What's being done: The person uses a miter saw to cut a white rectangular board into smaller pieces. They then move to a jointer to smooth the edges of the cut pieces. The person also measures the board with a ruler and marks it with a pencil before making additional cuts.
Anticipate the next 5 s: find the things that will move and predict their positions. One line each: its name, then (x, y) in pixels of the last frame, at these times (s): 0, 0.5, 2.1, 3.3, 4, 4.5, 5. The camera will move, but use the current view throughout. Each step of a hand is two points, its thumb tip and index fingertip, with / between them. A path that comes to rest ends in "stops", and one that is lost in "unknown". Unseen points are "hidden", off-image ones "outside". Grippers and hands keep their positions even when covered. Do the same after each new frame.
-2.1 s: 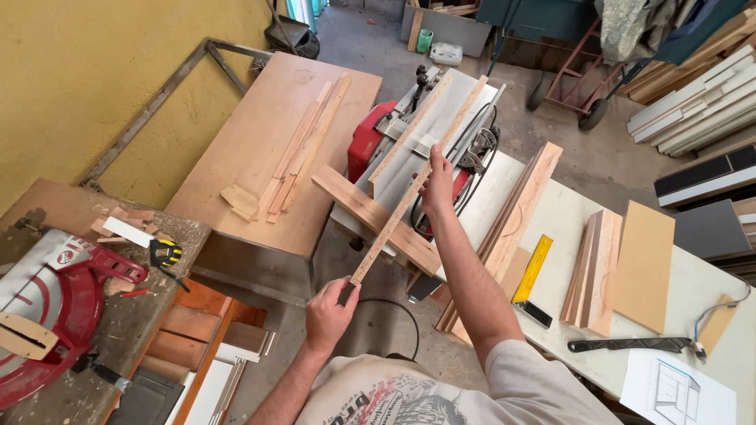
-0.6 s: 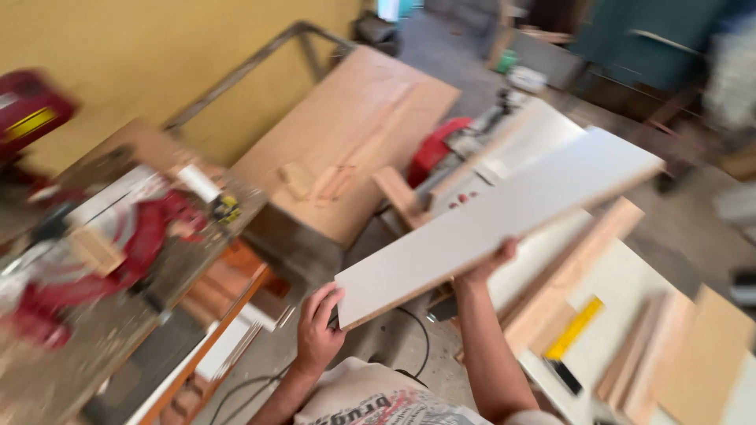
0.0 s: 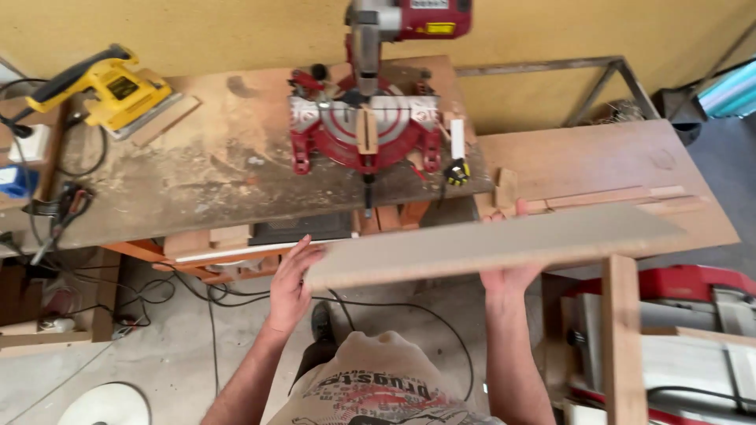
white rectangular board: (484, 246) (309, 199) (271, 190) (226, 201) stops
short pine plank: (624, 348) (624, 348) (624, 348) (495, 317) (202, 218) (216, 182) (201, 182)
red pencil: (418, 175) (418, 175) (418, 175) (418, 175) (418, 175) (362, 182) (304, 190)
left hand: (319, 266)/(322, 251) (185, 200)/(193, 210) (300, 228)/(296, 224) (360, 386)/(362, 371) (218, 238)/(218, 205) (232, 198)/(231, 170) (217, 199)/(215, 167)
right hand: (558, 233)/(524, 206) (341, 206)/(346, 207) (349, 283)/(352, 300) (504, 413)/(538, 393) (377, 194)/(380, 187) (424, 179)/(430, 169) (294, 188)/(305, 182)

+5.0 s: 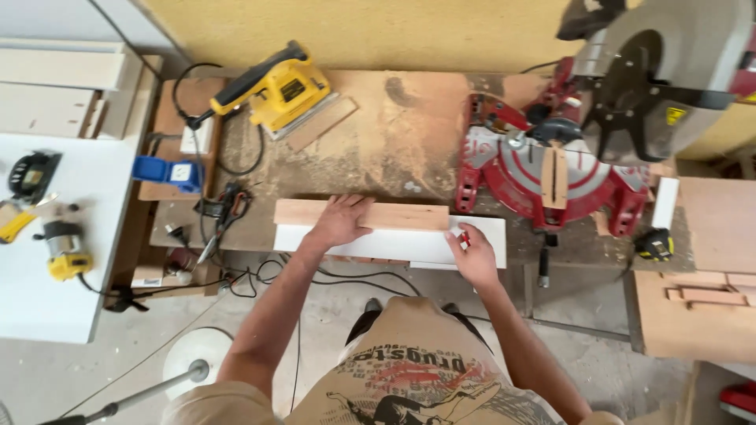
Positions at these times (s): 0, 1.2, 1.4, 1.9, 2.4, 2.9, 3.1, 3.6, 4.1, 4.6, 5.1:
red pencil: (464, 238) (459, 231) (457, 225) (450, 222) stops
left hand: (372, 234)/(374, 198) (286, 212)/(279, 209) (287, 213)/(282, 198) (284, 213)/(283, 199) (284, 215)/(282, 202) (285, 215)/(278, 206) (285, 215)/(277, 209) (286, 214)/(278, 210) (286, 215)/(278, 212) (285, 216)/(277, 209) (284, 216)/(278, 200)
right hand: (455, 235)/(464, 227) (442, 227)/(454, 219) (440, 227)/(454, 213) (440, 230)/(442, 213) stops

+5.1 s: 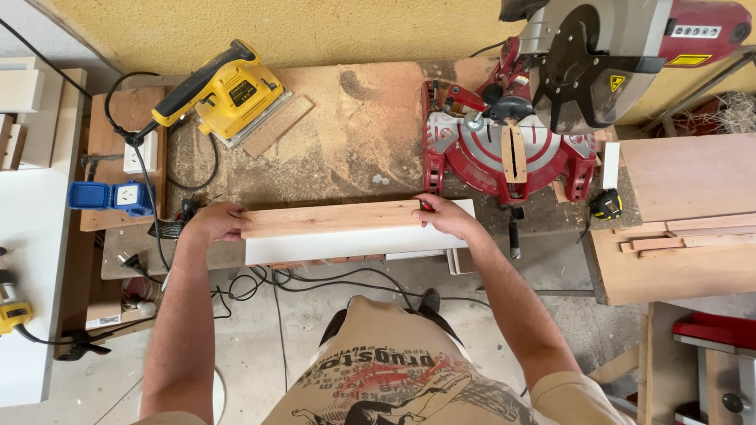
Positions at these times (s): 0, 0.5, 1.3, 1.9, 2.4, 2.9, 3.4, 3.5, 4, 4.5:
left hand: (252, 225)/(244, 208) (252, 223)/(249, 210) (253, 220)/(249, 206) (405, 228)/(406, 208) stops
right hand: (415, 214)/(412, 198) (416, 214)/(413, 198) (417, 214)/(414, 199) (417, 214)/(414, 200) (414, 214)/(413, 201) (420, 205)/(416, 197) (427, 209)/(426, 198) (424, 208)/(424, 203) (418, 209)/(416, 206) (423, 217)/(422, 217)

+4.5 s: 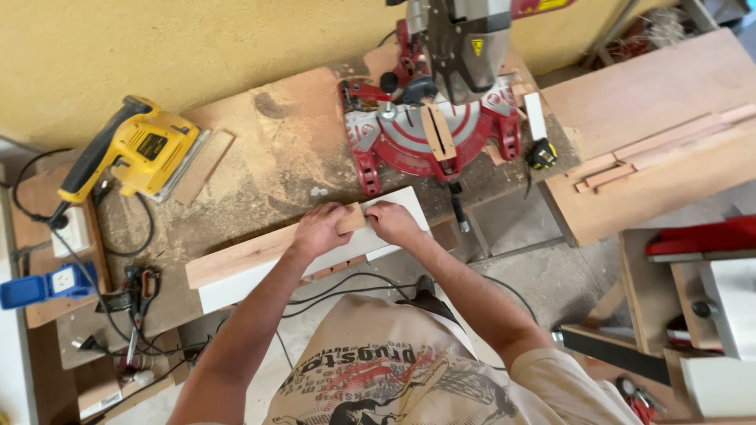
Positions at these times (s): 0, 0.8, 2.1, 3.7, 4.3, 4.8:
short pine plank: (276, 246) (254, 253) outside outside hidden hidden
red pencil: (369, 216) (319, 219) hidden hidden (439, 351) (383, 214)
yellow try square: hidden hidden outside hidden (494, 307) (349, 258)
left hand: (351, 234)/(350, 213) (214, 269)/(202, 277) (571, 381)/(568, 365) (625, 398)/(621, 391) (414, 326)/(412, 307) (324, 207)/(325, 202)
right hand: (371, 217)/(370, 217) (326, 249)/(325, 220) outside unknown

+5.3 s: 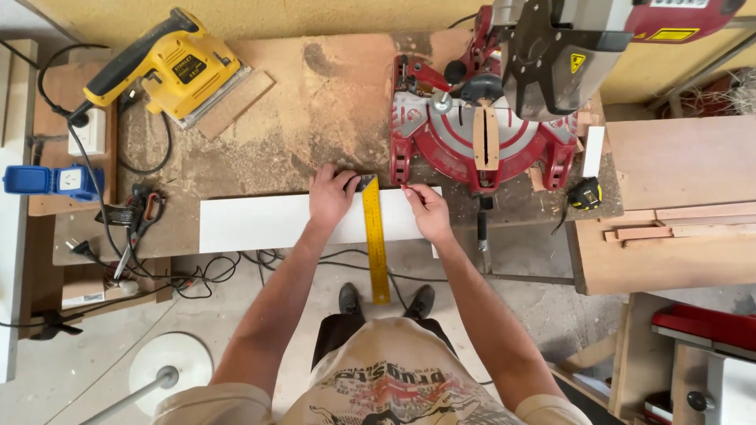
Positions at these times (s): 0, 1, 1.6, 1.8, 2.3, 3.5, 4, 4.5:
red pencil: (408, 189) (403, 188) (395, 192) (395, 192) (395, 193) (394, 193) (396, 208) (398, 228)
left hand: (359, 177)/(352, 176) (371, 191)/(365, 173) stops
right hand: (408, 192)/(405, 188) (401, 192)/(398, 188) (390, 195)/(391, 192) (391, 193)/(392, 191) (391, 193)/(391, 191) (390, 194)/(390, 191) (389, 209)/(390, 207) (390, 230)/(391, 227)

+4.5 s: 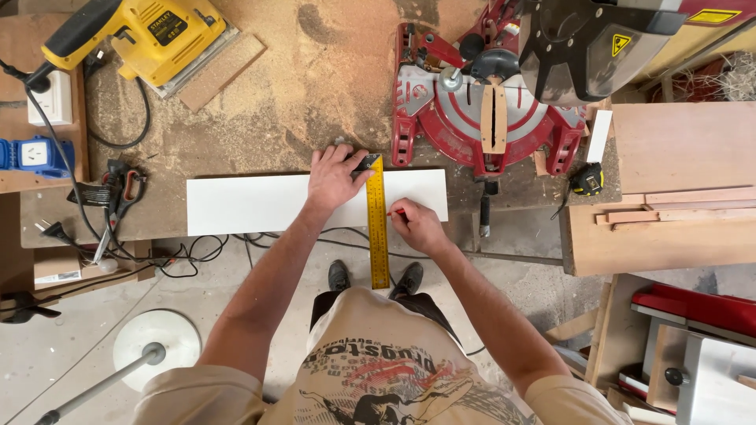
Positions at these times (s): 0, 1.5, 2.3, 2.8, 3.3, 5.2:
white rectangular board: (301, 203) (301, 203) (301, 203) (301, 203) (316, 198) (421, 110)
red pencil: (398, 213) (426, 330) hidden hidden hidden hidden
yellow try square: (377, 218) (418, 290) outside hidden hidden hidden
red miter saw: (523, 66) (523, 66) (523, 66) (523, 66) (523, 66) (554, 52)
left hand: (372, 172)/(366, 153) (394, 244)/(387, 219) (485, 350)/(489, 339) (391, 287)/(389, 268) (331, 234)/(341, 174) (444, 145)/(440, 88)
right hand: (390, 214)/(391, 211) (419, 332)/(409, 327) outside unknown

